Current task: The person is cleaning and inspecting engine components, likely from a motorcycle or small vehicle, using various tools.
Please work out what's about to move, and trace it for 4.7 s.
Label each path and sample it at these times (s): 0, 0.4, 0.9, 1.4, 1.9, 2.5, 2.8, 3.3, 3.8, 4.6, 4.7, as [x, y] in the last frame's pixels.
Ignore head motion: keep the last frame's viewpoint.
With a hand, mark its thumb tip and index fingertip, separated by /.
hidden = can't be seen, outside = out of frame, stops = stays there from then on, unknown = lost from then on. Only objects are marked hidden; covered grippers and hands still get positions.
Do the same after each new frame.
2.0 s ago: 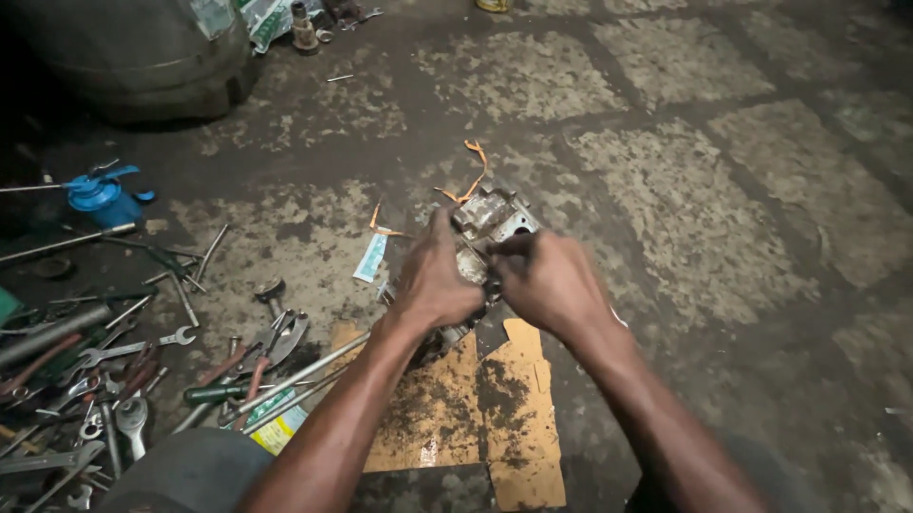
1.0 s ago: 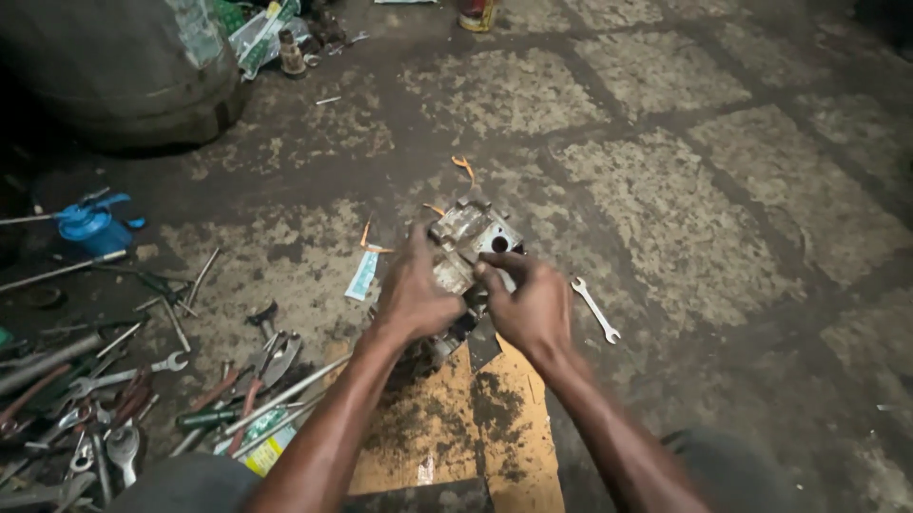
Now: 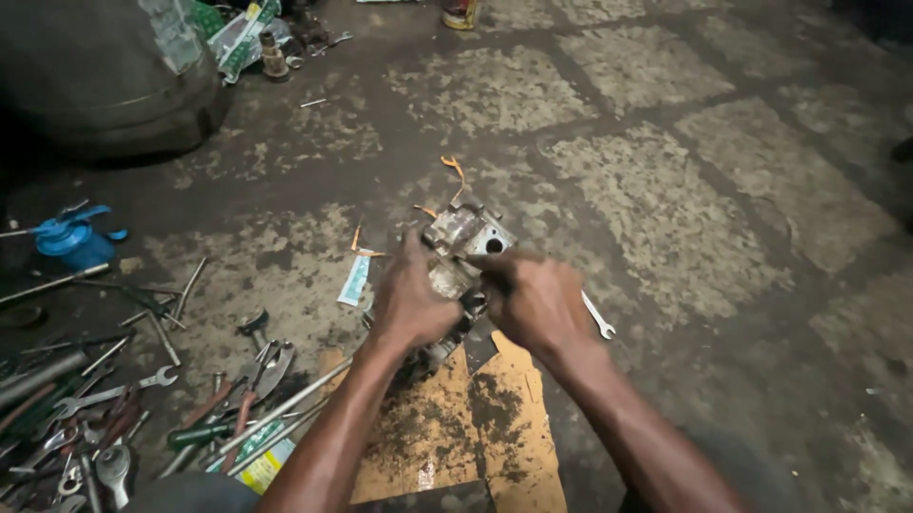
flat dark steel scraper blade: [475, 268] [487, 262] [518, 241] [555, 217] [505, 195] [499, 186] [500, 183] [484, 210] [473, 224] [462, 221] [476, 228]
left hand: [445, 304]/[406, 224] [456, 310]/[425, 214] [458, 261]/[437, 217] [499, 294]/[425, 219] [495, 304]/[434, 228] [480, 272]/[429, 220] [468, 261]/[435, 224] [473, 264]/[449, 223] [464, 258]/[456, 234] [469, 272]/[449, 255] [470, 274]/[450, 253]
right hand: [495, 278]/[473, 260] [486, 272]/[485, 245] [479, 267]/[467, 238] [554, 245]/[538, 195] [496, 215]/[521, 192] [485, 213]/[491, 205] [484, 205]/[491, 203] [474, 237]/[477, 233] [479, 240]/[476, 230] [462, 246]/[470, 240] [472, 234]/[468, 192]

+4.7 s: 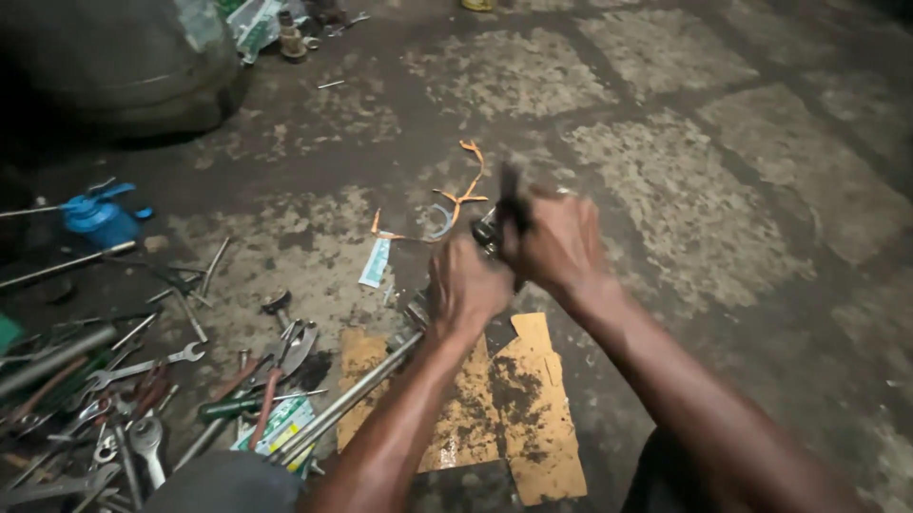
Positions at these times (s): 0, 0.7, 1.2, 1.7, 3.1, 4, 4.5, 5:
metal engine casing with long studs: [486, 251] [483, 256] [478, 259] [492, 251] [510, 286] [518, 318] [515, 317] [522, 327]
flat dark steel scraper blade: [509, 204] [487, 225] [502, 197] [623, 147] [554, 188] [566, 194] [569, 217] [575, 208]
left hand: [501, 250]/[480, 229] [492, 245]/[486, 240] [490, 246]/[475, 238] [514, 244]/[447, 214] [525, 300]/[479, 228] [522, 328]/[511, 272] [535, 321]/[519, 258] [534, 329]/[512, 271]
right hand: [505, 210]/[502, 167] [496, 237]/[503, 230] [500, 223]/[519, 218] [574, 170]/[572, 173] [529, 208]/[525, 190] [621, 121]/[568, 191] [612, 123]/[589, 199] [607, 127]/[593, 191]

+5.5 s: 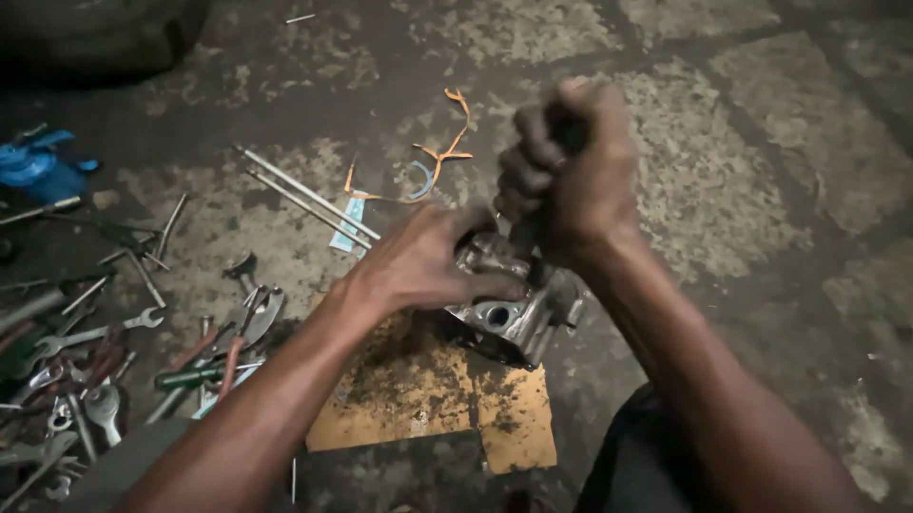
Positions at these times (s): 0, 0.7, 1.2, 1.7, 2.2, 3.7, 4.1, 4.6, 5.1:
metal engine casing with long studs: [502, 299] [504, 298] [501, 292] [480, 261] [478, 263] [466, 259] [474, 255] [492, 273] [501, 324]
flat dark steel scraper blade: [542, 192] [521, 208] [529, 199] [567, 206] [553, 218] [511, 206] [525, 199] [584, 161] [554, 199]
left hand: [516, 304]/[499, 238] [519, 297]/[497, 232] [516, 295]/[496, 223] [465, 200]/[459, 183] [475, 195]/[466, 182] [474, 174]/[469, 168] [474, 195]/[480, 178] [478, 239]/[470, 200] [492, 288]/[490, 257]
right hand: [579, 76]/[569, 152] [548, 114]/[537, 158] [555, 117]/[536, 177] [663, 130]/[617, 189] [675, 173]/[612, 221] [582, 186]/[558, 210] [583, 169]/[549, 193] [665, 62]/[623, 106] [632, 90]/[581, 180]

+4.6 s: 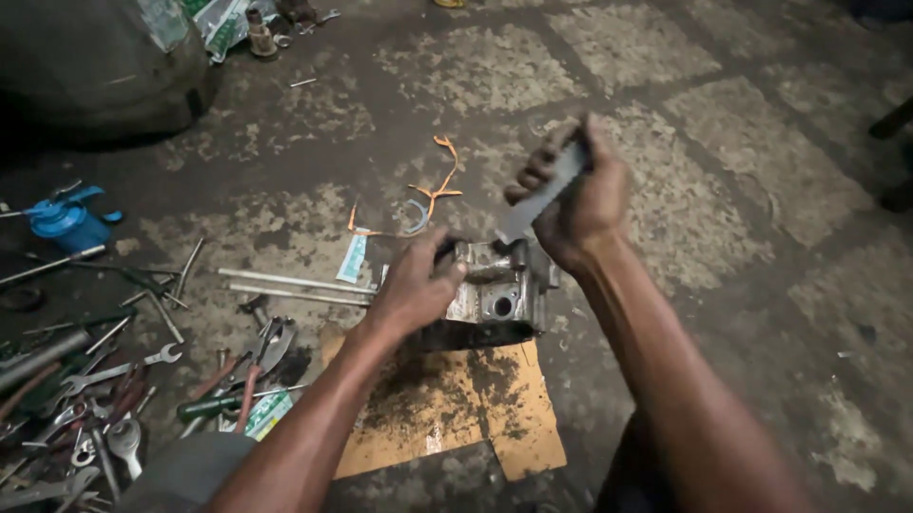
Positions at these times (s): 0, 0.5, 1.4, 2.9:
metal engine casing with long studs: [475, 294] [486, 337] [498, 348] [488, 341]
flat dark steel scraper blade: [542, 192] [519, 224] [547, 239] [545, 235]
left hand: [461, 264]/[452, 231] [475, 305]/[472, 280] [492, 318]/[503, 286] [481, 309]/[490, 290]
right hand: [597, 113]/[567, 148] [572, 135]/[539, 207] [580, 174]/[556, 225] [598, 175]/[573, 236]

